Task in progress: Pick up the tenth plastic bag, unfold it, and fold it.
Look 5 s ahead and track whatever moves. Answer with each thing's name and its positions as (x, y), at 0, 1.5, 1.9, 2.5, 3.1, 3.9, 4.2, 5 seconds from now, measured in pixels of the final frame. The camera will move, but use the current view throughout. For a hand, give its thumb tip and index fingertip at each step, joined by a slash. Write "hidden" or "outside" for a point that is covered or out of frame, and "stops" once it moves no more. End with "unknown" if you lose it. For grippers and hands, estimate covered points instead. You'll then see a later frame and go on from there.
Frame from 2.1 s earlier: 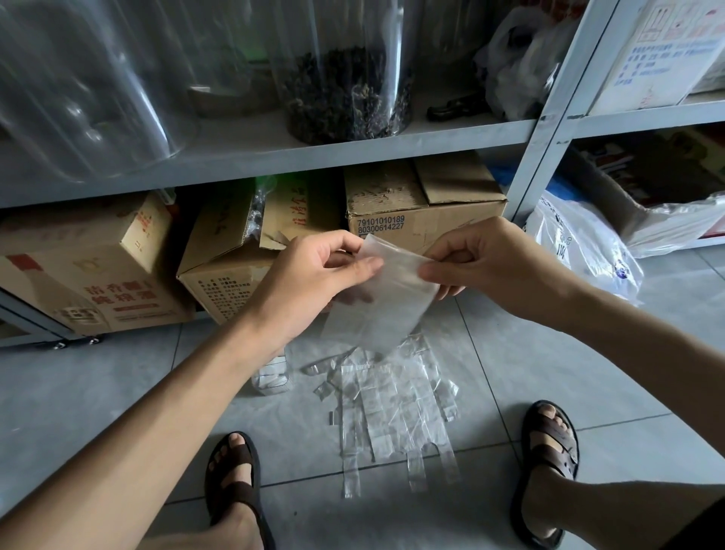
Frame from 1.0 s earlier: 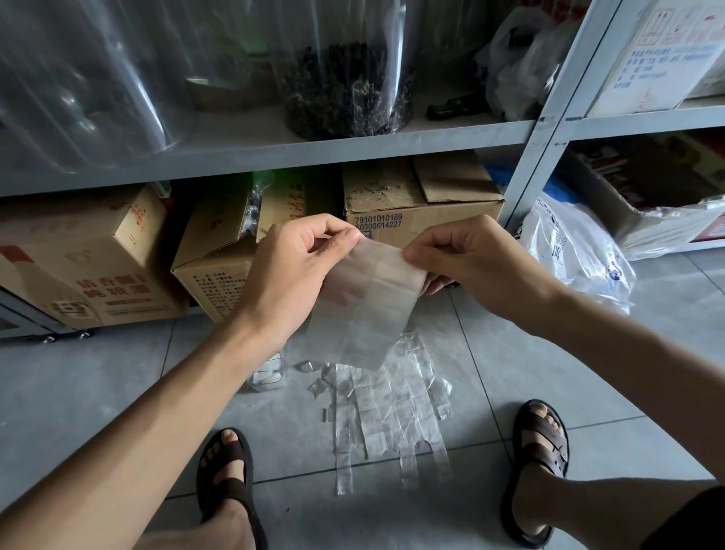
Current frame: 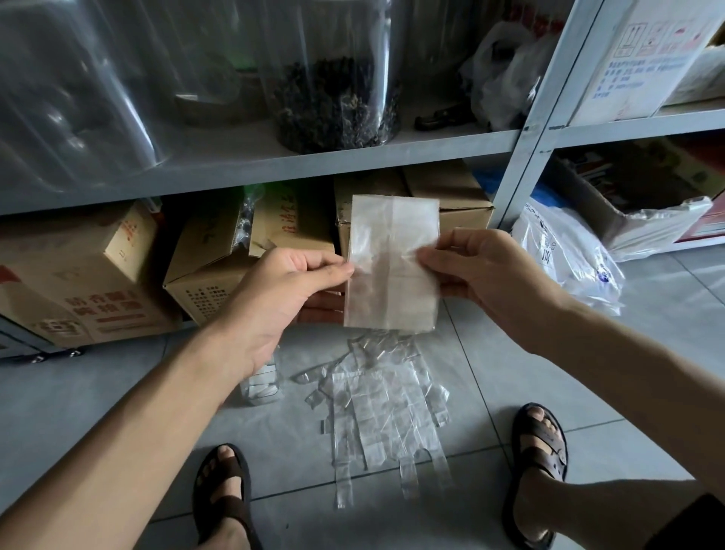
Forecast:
translucent plastic bag: (392, 263) (381, 266) (387, 265) (399, 296) (395, 308) (374, 272) (386, 269) (373, 273)
left hand: (354, 272)/(364, 275) (354, 281)/(358, 274) (351, 283)/(364, 273) (334, 273)/(367, 273) (373, 293)/(372, 278) (349, 262)/(344, 252) (361, 293)/(345, 249) (347, 276)/(350, 258)
right hand: (419, 257)/(411, 261) (414, 275)/(411, 276) (422, 271)/(418, 263) (426, 266)/(417, 269) (423, 263)/(410, 282) (401, 273)/(390, 266) (410, 256)/(406, 252) (392, 277)/(406, 231)

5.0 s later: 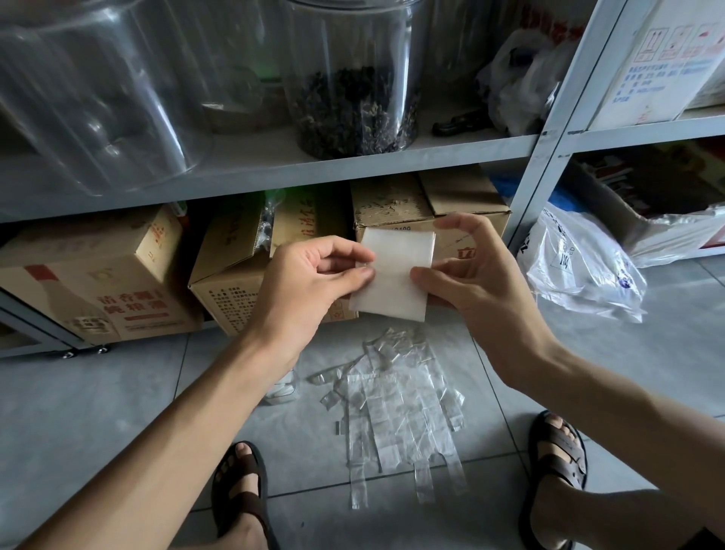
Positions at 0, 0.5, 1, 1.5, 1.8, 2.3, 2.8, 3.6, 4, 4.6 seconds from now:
translucent plastic bag: (394, 273) (385, 268) (387, 270) (387, 273) (387, 271) (390, 277) (390, 282) (389, 279) (388, 278) (371, 286)
left hand: (369, 277)/(372, 259) (364, 270)/(361, 252) (369, 277)/(372, 261) (373, 275)/(369, 256) (371, 270)/(368, 254) (370, 268)/(365, 263) (369, 259)/(366, 261) (377, 281)/(380, 262) (376, 282)/(371, 252) (379, 278)/(379, 280)
right hand: (413, 278)/(426, 233) (402, 279)/(412, 233) (403, 276)/(402, 264) (403, 276)/(404, 256) (402, 275)/(404, 257) (402, 273)/(403, 262) (412, 263)/(408, 263) (398, 297)/(408, 249) (405, 292)/(406, 276) (396, 299)/(390, 299)

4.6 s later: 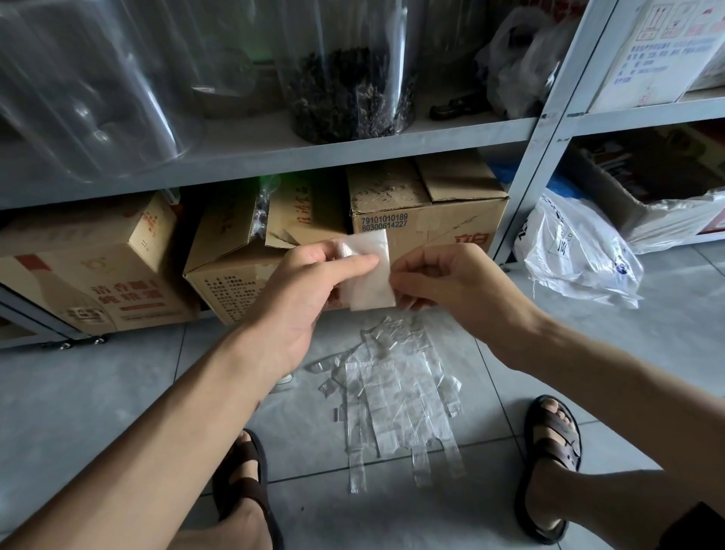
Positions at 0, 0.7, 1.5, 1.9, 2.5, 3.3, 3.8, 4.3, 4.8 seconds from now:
translucent plastic bag: (367, 271) (379, 263) (386, 266) (386, 267) (390, 272) (388, 292) (387, 288) (378, 282) (296, 289)
left hand: (375, 263)/(375, 265) (372, 232)/(399, 259) (387, 273)/(378, 264) (379, 277)/(381, 264) (369, 271)/(387, 263) (384, 288)/(386, 279) (381, 291)/(391, 277) (370, 294)/(371, 274) (286, 306)/(287, 281)
right hand: (393, 283)/(386, 284) (390, 270)/(390, 283) (400, 275)/(401, 276) (399, 274)/(405, 266) (409, 269)/(407, 269) (395, 288)/(395, 283) (394, 294)/(395, 281) (384, 298)/(389, 280) (292, 308)/(292, 294)

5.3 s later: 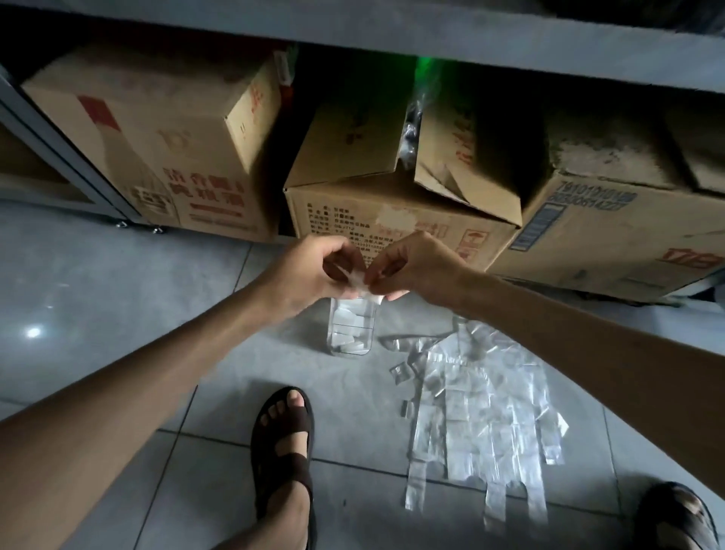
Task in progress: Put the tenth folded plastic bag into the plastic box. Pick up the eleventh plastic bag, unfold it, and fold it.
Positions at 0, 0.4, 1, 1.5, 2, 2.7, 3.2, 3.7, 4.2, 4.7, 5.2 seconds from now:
translucent plastic bag: (360, 285) (340, 296) (345, 298) (350, 294) (361, 297) stops
translucent plastic bag with handles: (491, 411) (491, 411) (491, 411) (491, 411) (491, 411) (485, 414) (566, 413) outside outside outside outside
left hand: (358, 299)/(359, 274) (330, 308)/(322, 302) (325, 309)/(328, 310) (325, 307)/(323, 298) (447, 352)/(448, 341) (454, 405)/(453, 403) (528, 378)/(487, 376) outside outside outside outside
right hand: (373, 293)/(367, 282) (361, 309)/(348, 300) (354, 317)/(347, 322) (360, 315)/(349, 319) (500, 409)/(501, 387) (509, 425)/(510, 401) (595, 403)/(576, 356) unknown

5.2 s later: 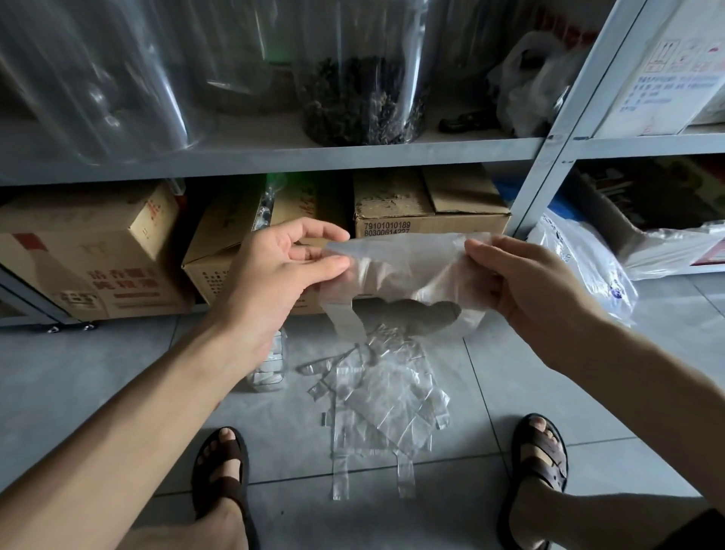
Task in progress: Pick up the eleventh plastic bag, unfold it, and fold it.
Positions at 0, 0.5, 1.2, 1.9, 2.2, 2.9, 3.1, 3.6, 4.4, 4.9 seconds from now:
translucent plastic bag with handles: (406, 278) (401, 272) (395, 273) (391, 277) (391, 267) (372, 281) (373, 277) (370, 281) (384, 282) (377, 306)
left hand: (346, 266)/(346, 238) (337, 260)/(338, 242) (333, 252)/(332, 230) (327, 240)/(328, 235) (326, 229)/(324, 230) (313, 205)/(321, 220) (311, 204)/(321, 221) (297, 203)/(309, 222) (341, 246)/(338, 240) (358, 281)/(360, 279)
right hand: (465, 246)/(455, 254) (462, 254)/(460, 240) (464, 256)/(465, 235) (466, 254)/(468, 246) (472, 244)/(469, 247) (452, 249)/(445, 250) (444, 254)/(436, 257) (450, 243)/(436, 257) (448, 245)/(435, 264) (413, 263)/(420, 284)

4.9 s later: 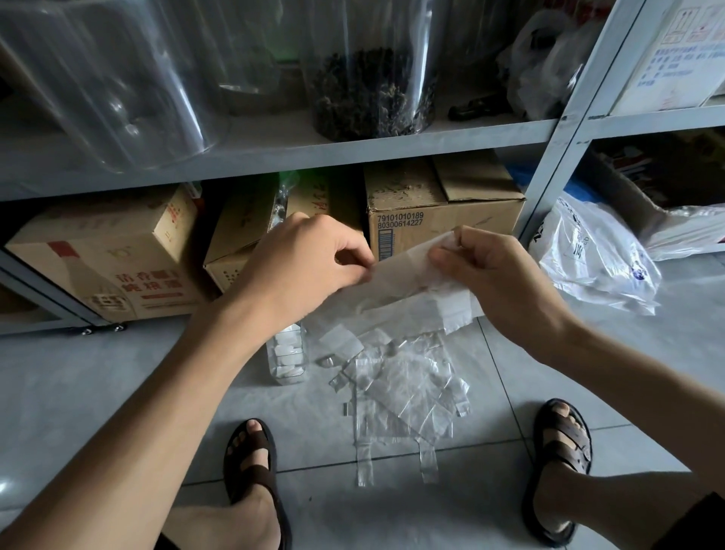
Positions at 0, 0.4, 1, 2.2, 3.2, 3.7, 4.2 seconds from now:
translucent plastic bag with handles: (397, 295) (393, 302) (370, 294) (373, 294) (347, 297) (353, 306) (352, 317)
left hand: (377, 271)/(379, 269) (373, 277)/(379, 275) (348, 252)/(364, 261) (341, 251)/(357, 249) (331, 243)/(347, 249) (327, 250)/(350, 258) (331, 256)/(358, 269)
right hand: (430, 252)/(437, 272) (426, 272)/(422, 275) (416, 299)/(421, 273) (395, 326)/(390, 313) (358, 316)/(386, 256) (396, 272)/(393, 274) (366, 301)/(372, 306)

